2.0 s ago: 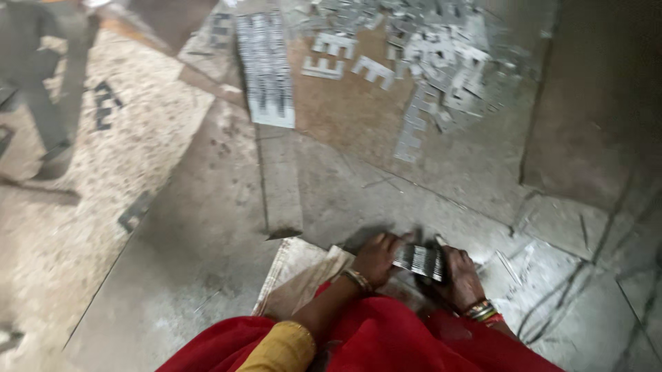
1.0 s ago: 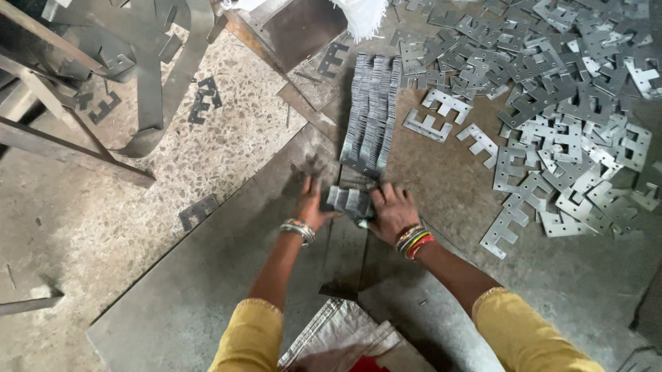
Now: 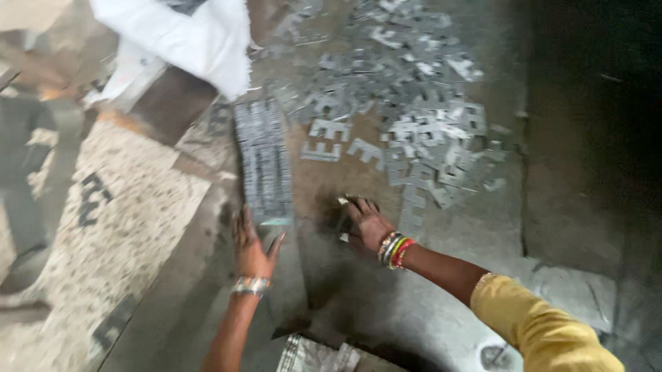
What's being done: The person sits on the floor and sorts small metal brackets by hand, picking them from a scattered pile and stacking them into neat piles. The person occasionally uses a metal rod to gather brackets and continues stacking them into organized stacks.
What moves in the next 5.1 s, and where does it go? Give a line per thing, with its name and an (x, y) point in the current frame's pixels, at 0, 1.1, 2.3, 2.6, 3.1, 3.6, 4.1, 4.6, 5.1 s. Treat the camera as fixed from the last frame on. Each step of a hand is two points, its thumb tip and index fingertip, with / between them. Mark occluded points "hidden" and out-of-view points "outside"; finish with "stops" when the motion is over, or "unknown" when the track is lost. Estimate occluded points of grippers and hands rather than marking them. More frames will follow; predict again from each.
long thin metal rods: hidden (514, 212) (399, 123) (347, 78) (328, 91) (355, 123) (375, 145) (437, 188) (452, 210)
pile of loose metal brackets: (419, 109) (419, 109) (419, 109) (419, 109) (408, 90) (407, 85) (403, 88) (413, 93) (417, 95)
left hand: (286, 238)/(245, 209) (343, 313)/(332, 271) (345, 318)/(335, 278) (340, 312)/(332, 279) (335, 315)/(323, 284) (338, 309)/(327, 275) (339, 308)/(329, 272) (338, 302)/(328, 268) (337, 299)/(329, 264)
right hand: (349, 238)/(349, 200) (504, 240)/(515, 234) (434, 174)/(436, 160) (373, 135)/(380, 119) (361, 143)/(363, 128) (380, 155)/(381, 140) (431, 185)/(429, 172) (487, 243)/(488, 228) (517, 264)/(515, 247)

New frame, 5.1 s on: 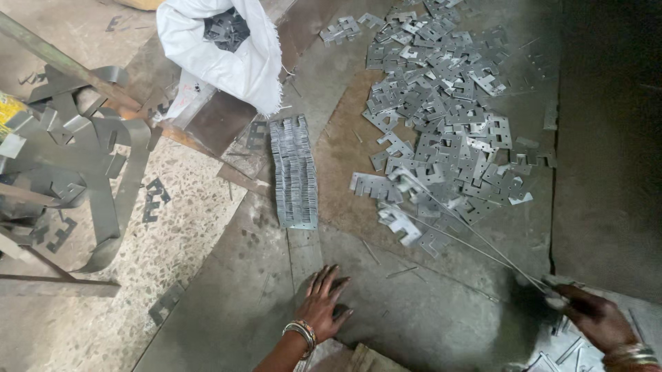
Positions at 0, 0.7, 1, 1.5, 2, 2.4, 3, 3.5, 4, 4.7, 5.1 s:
long thin metal rods: (471, 236) (409, 110) (425, 143) (496, 214) (569, 177) (540, 144) (487, 192) (535, 82) (480, 48) (456, 125) (457, 219)
pile of loose metal brackets: (445, 124) (446, 118) (444, 128) (455, 140) (450, 146) (450, 138) (454, 193) (453, 197) (458, 186) (450, 175) (459, 202)
left hand: (351, 312)/(346, 278) (348, 313)/(344, 282) (349, 311)/(344, 281) (349, 304)/(346, 273) (352, 305)/(350, 273) (352, 305)/(351, 273) (356, 308)/(352, 277) (360, 315)/(356, 282) (364, 309)/(363, 287) (359, 310)/(356, 282) (362, 304)/(359, 271)
right hand: (557, 303)/(555, 284) (429, 159)/(436, 148) (459, 204)/(463, 191) (519, 283)/(526, 264) (564, 253)/(580, 244) (527, 213)/(538, 202) (493, 301)/(510, 280) (515, 144)/(534, 144) (478, 109)/(497, 96) (469, 203)/(479, 184) (473, 312)/(492, 287)

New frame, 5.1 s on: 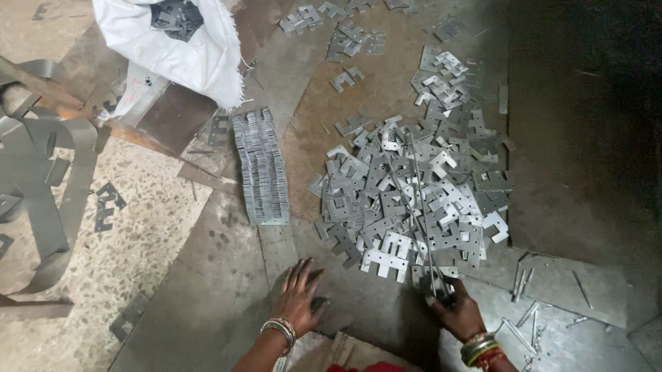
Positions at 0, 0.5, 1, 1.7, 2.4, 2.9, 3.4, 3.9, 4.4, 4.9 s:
long thin metal rods: (418, 212) (517, 200) (482, 326) hidden hidden (558, 292) stops
pile of loose metal brackets: (414, 191) (395, 197) stops
small bunch of E-shaped metal brackets: hidden hidden hidden hidden (608, 355) (475, 234) (351, 241) (358, 270) (332, 271) (354, 265)
left hand: (327, 301)/(321, 268) (329, 303)/(323, 270) (338, 306)/(327, 273) (393, 256)/(385, 230) outside/(624, 339) (482, 253)/(481, 221) (368, 243)/(362, 232) (368, 267)/(369, 261) (321, 253)/(329, 253) (335, 248)/(352, 248)
right hand: (430, 292)/(444, 267) (504, 257)/(517, 237) outside/(499, 353) outside/(601, 371) (572, 363)/(579, 341) (566, 339)/(564, 317) (466, 228)/(459, 212) (444, 217)/(452, 205) (364, 236)/(360, 216) (396, 251)/(380, 227)

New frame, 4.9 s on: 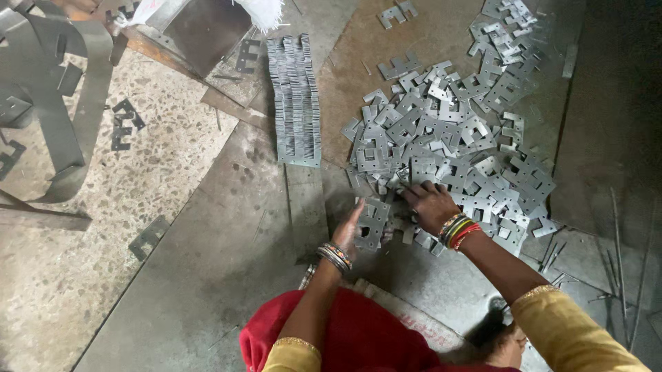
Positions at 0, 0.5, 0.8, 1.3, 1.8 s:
small bunch of E-shaped metal brackets: (370, 223) (368, 218) (367, 221) (370, 224) (380, 235)
left hand: (356, 202)/(368, 206) (364, 204)/(364, 204) (372, 214)/(371, 210) (377, 216)/(375, 215) (367, 209)/(384, 218)
right hand: (415, 214)/(403, 188) (431, 233)/(435, 209) (427, 242)/(434, 212) (435, 240)/(443, 210) (420, 221)/(416, 200)

